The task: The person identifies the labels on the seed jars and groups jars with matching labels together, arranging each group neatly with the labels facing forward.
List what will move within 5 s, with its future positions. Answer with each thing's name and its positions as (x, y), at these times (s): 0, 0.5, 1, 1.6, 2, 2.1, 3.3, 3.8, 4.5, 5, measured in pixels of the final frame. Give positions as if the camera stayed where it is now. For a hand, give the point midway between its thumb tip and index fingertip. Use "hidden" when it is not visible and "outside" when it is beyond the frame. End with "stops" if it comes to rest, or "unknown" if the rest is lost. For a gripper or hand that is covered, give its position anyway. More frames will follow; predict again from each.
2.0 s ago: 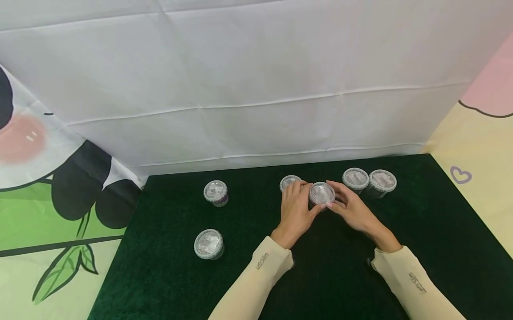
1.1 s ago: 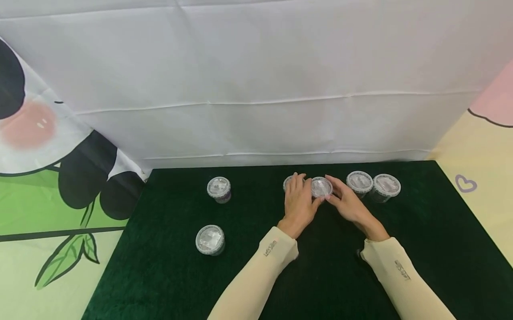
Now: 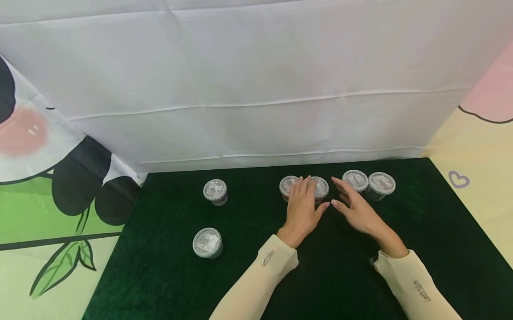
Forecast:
seed jar with purple label: (355, 181) (355, 181) (355, 181) (355, 181) (355, 183) (355, 183) (352, 195) (335, 205) (315, 219) (302, 217)
left hand: (314, 191) (331, 188) (346, 187) (346, 183) (346, 181) (347, 182) (332, 192) (318, 199) (304, 208) (292, 208)
right hand: (324, 189) (346, 191) (355, 194) (357, 192) (356, 190) (355, 190) (352, 191) (335, 200) (314, 209) (305, 211)

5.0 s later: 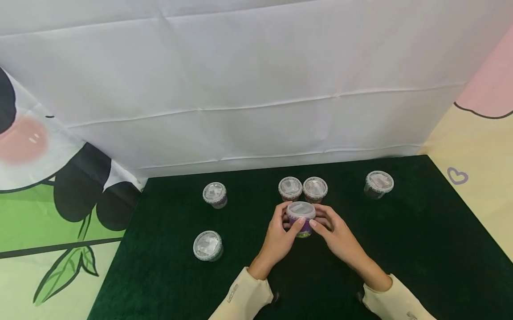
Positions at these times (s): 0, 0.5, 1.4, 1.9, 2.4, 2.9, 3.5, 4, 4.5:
seed jar with purple label: (301, 218) (297, 224) (296, 229) (295, 231) (296, 233) (294, 235) (294, 237) (290, 239) (288, 238)
left hand: (291, 209) (287, 216) (282, 217) (282, 221) (279, 220) (279, 223) (280, 225) (277, 228) (275, 227)
right hand: (304, 211) (298, 214) (298, 215) (295, 218) (296, 218) (294, 221) (293, 224) (289, 226) (285, 225)

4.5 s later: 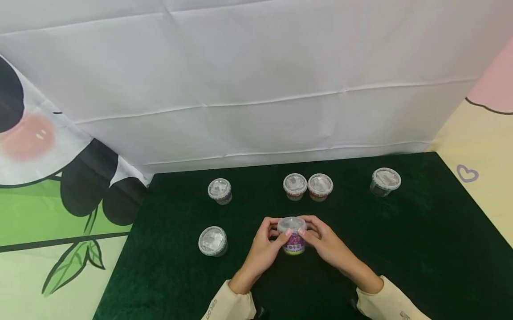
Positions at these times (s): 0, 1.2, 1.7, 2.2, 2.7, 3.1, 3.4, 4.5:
seed jar with purple label: (293, 235) (271, 214) (264, 209) (258, 205) (251, 200) (246, 196) (244, 193) (242, 190)
left hand: (279, 224) (259, 211) (251, 207) (245, 203) (238, 198) (234, 194) (232, 192) (230, 188)
right hand: (290, 222) (271, 211) (263, 206) (257, 202) (249, 197) (244, 192) (242, 190) (240, 186)

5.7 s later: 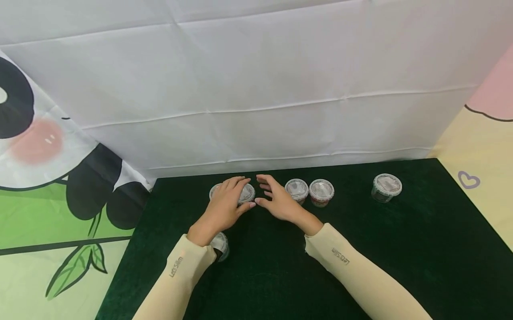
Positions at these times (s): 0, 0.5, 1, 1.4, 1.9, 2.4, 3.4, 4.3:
left hand: (245, 191) (257, 197) (277, 204) (294, 209) (311, 213) (330, 215) (345, 208) (357, 198)
right hand: (250, 187) (272, 189) (297, 192) (315, 197) (332, 202) (350, 204) (382, 204) (390, 195)

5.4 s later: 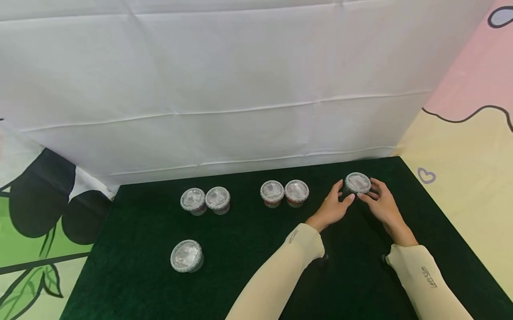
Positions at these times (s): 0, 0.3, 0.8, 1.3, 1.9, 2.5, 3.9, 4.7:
seed jar with teal label: (357, 186) (357, 185) (357, 186) (353, 188) (343, 194) (329, 202) (288, 224) (278, 232)
left hand: (340, 187) (341, 186) (342, 187) (337, 189) (326, 194) (311, 201) (273, 220) (262, 229)
right hand: (358, 185) (355, 183) (354, 183) (350, 185) (342, 189) (326, 196) (284, 215) (274, 225)

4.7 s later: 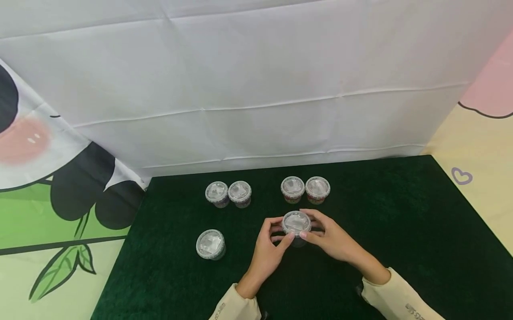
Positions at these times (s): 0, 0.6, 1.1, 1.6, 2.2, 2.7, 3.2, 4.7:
seed jar with teal label: (297, 227) (292, 231) (288, 233) (289, 237) (293, 235) (291, 231) stops

